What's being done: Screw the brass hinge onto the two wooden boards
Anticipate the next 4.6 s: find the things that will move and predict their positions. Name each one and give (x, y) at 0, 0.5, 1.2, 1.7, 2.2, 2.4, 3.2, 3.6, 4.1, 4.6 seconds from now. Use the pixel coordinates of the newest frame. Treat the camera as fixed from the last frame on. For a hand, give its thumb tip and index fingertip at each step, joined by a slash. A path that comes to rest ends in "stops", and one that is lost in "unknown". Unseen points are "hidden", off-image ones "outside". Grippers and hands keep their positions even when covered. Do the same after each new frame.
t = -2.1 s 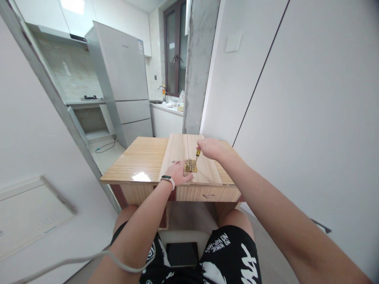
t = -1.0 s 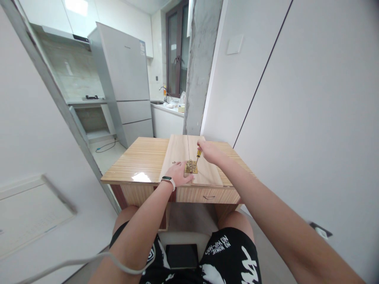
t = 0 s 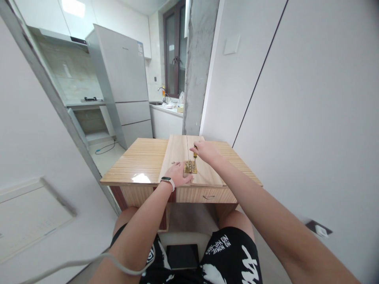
right hand: (191, 149)/(196, 149) (199, 149)/(196, 150) (193, 149)/(197, 150) (195, 149)/(196, 150) (199, 150)/(196, 151) (198, 151)/(196, 152) (192, 148)/(198, 150) (197, 149)/(195, 148) (196, 148)/(195, 149) (199, 149)/(195, 151)

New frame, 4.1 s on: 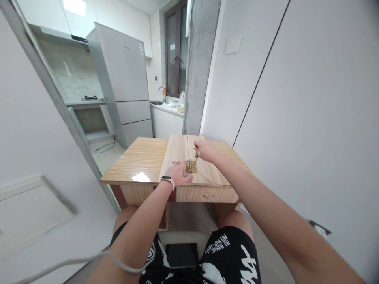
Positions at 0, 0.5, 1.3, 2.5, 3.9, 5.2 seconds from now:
yellow and black screwdriver: (197, 155) (196, 153) hidden (197, 156) (211, 158) (213, 161)
small metal screw: hidden hidden hidden hidden (176, 162) (182, 168)
left hand: (192, 176)/(188, 163) (192, 176)/(188, 162) (192, 176)/(187, 162) (192, 175)/(188, 162) (173, 162)/(175, 161) (180, 164)/(183, 164)

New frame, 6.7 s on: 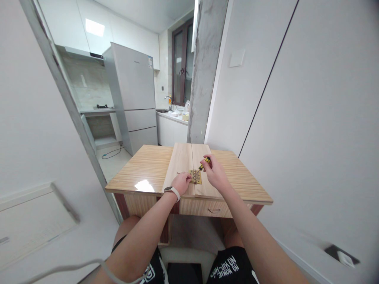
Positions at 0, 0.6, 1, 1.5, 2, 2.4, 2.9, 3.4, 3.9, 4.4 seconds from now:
yellow and black screwdriver: (204, 164) (197, 163) (193, 162) stops
right hand: (203, 162)/(203, 158) (198, 161)/(195, 157) (198, 161)/(189, 157) (190, 158)/(192, 158) (192, 156)/(187, 156) (187, 155)/(194, 157) (190, 156)/(191, 157) (192, 156)/(189, 155) (190, 154)/(196, 157) (192, 156)/(191, 157)

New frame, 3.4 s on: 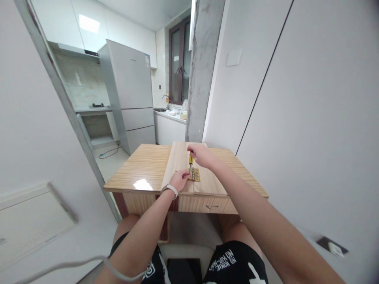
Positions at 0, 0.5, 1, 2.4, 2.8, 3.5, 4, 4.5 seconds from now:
left hand: (189, 176)/(191, 177) (190, 176)/(191, 177) (190, 176)/(191, 177) (191, 175)/(191, 178) (190, 176)/(192, 176) (195, 161)/(197, 152) (194, 159)/(197, 152) (195, 157)/(195, 155)
right hand: (190, 154)/(188, 153) (188, 152)/(194, 154) (191, 154)/(190, 155) (190, 156)/(193, 155) (193, 155)/(192, 156) (192, 154)/(195, 157) (205, 176)/(206, 176) (205, 176)/(206, 175)

